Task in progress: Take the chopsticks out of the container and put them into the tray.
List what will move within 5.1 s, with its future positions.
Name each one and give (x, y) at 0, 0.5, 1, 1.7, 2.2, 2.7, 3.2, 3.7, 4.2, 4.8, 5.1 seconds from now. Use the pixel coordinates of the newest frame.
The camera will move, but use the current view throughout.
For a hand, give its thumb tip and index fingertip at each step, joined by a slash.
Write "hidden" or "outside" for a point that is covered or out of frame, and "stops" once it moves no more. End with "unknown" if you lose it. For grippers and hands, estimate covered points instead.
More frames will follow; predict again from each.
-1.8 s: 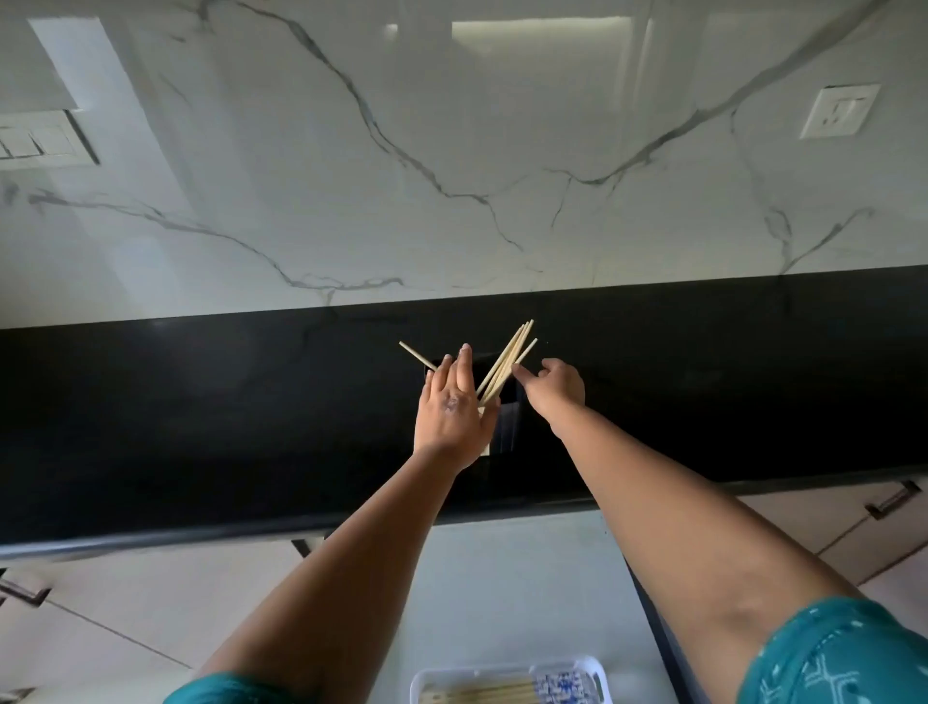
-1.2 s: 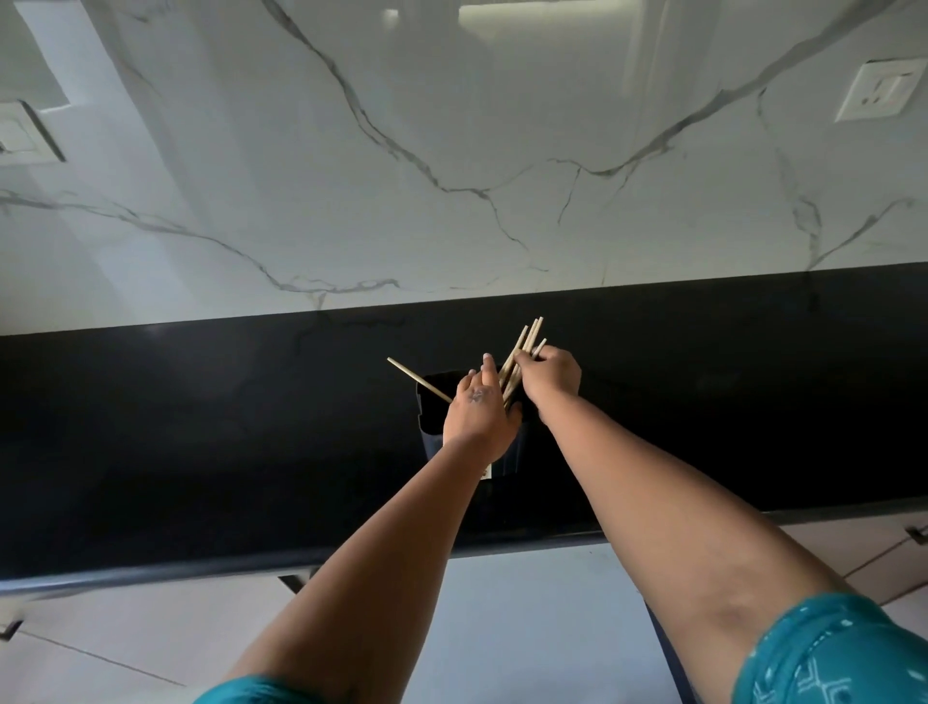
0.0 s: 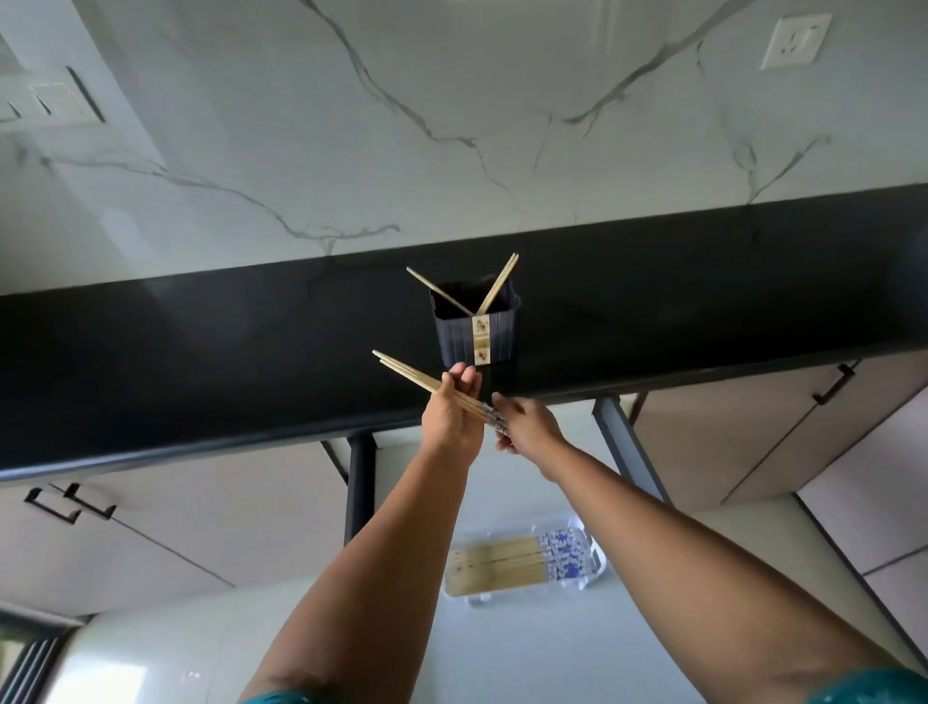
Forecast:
bunch of wooden chopsticks: (441, 389) (477, 475) (504, 542) (514, 539) hidden hidden hidden hidden hidden hidden hidden
bunch of wooden chopsticks: (486, 302) (486, 302) (486, 302) (486, 302) (486, 302) (486, 302) (486, 302) (486, 302) (481, 299) (479, 261) (476, 252)
left hand: (451, 374)/(465, 366) (473, 463)/(482, 455) (473, 565)/(468, 560) (477, 564)/(485, 541) (499, 570)/(482, 540) (498, 574)/(481, 547) (496, 486)/(482, 458) (430, 279)/(408, 292) (435, 272)/(434, 282) (479, 254)/(475, 258) (474, 237)/(465, 232)
right hand: (494, 390)/(490, 420) (523, 511)/(528, 515) (565, 549)/(543, 529) (561, 548)/(544, 531) (547, 541)/(540, 527) (548, 553)/(555, 556) (517, 467)/(519, 461) (504, 267)/(524, 283) (493, 262)/(496, 274) (472, 227)/(477, 243) (457, 215)/(457, 218)

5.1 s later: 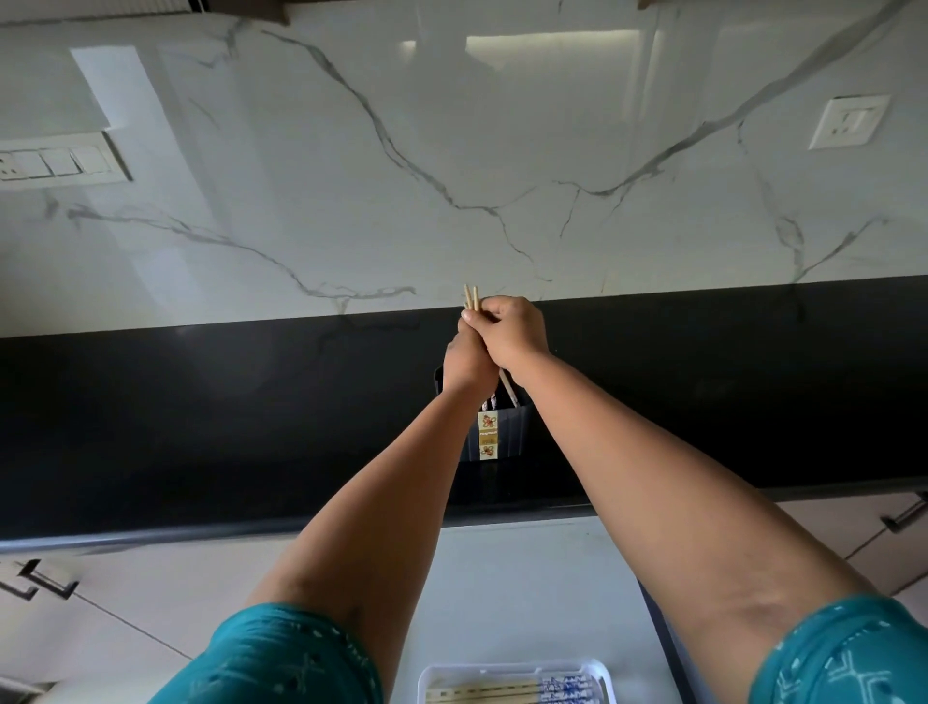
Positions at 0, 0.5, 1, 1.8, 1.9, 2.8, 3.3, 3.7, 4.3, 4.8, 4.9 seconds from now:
bunch of wooden chopsticks: (486, 348) (453, 395) (533, 693) (504, 702) hidden hidden hidden hidden hidden hidden hidden
white plastic tray: (515, 688) (515, 688) (515, 688) (515, 688) (521, 703) outside outside outside outside (521, 701) (523, 696)
left hand: (484, 332)/(476, 324) (425, 371)/(427, 372) (411, 666)/(413, 653) outside/(412, 690) outside (395, 692)/outside (435, 702)/outside outside (422, 669)/(423, 688) (429, 683)/(405, 672) (435, 699)/(413, 684)
right hand: (465, 311)/(466, 312) (490, 444)/(493, 390) outside/(542, 681) (584, 683)/(578, 673) (627, 682)/(617, 686) (615, 661)/outside (614, 655)/(621, 703) (604, 665)/outside (606, 633)/(598, 678) (608, 654)/(622, 679) (605, 670)/(626, 686)

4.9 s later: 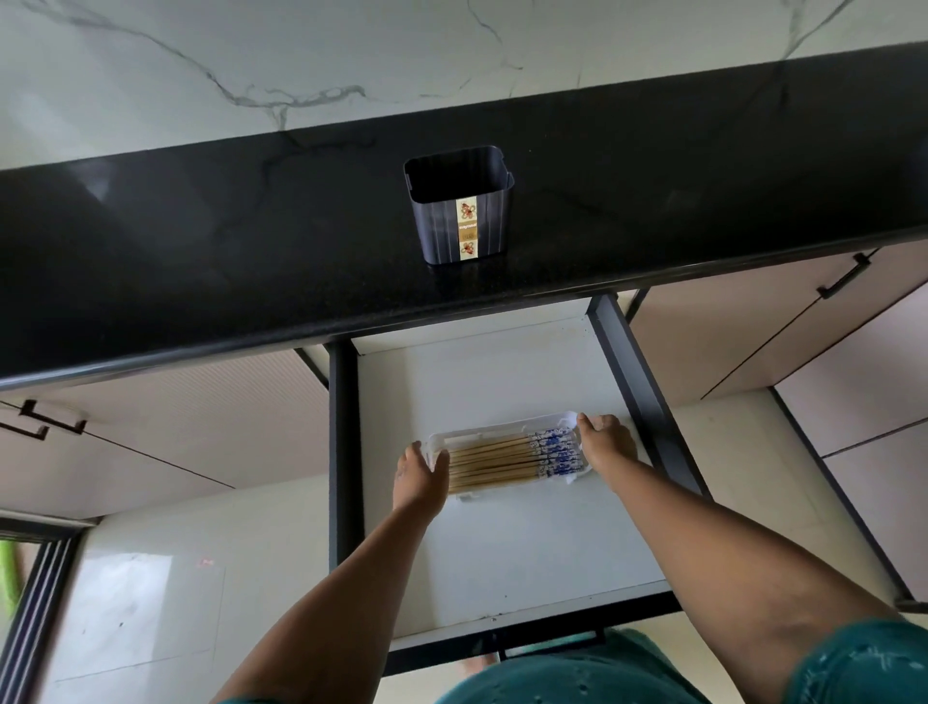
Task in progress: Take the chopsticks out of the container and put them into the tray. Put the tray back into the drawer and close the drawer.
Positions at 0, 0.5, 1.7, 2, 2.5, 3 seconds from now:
white plastic tray: (510, 454) (509, 463) (521, 472) (493, 383) hidden hidden
kitchen drawer: (502, 470) (502, 470) (532, 489) (504, 413) (484, 357) (479, 337)
left hand: (441, 451)/(420, 448) (450, 490)/(420, 477) (480, 652)/(474, 574) (460, 544)/(454, 469) (459, 391)/(421, 381) (436, 355)/(423, 336)
right hand: (580, 415)/(596, 427) (576, 446)/(594, 431) (592, 621)/(610, 545) (571, 517)/(575, 448) (551, 386)/(568, 353) (527, 350)/(540, 317)

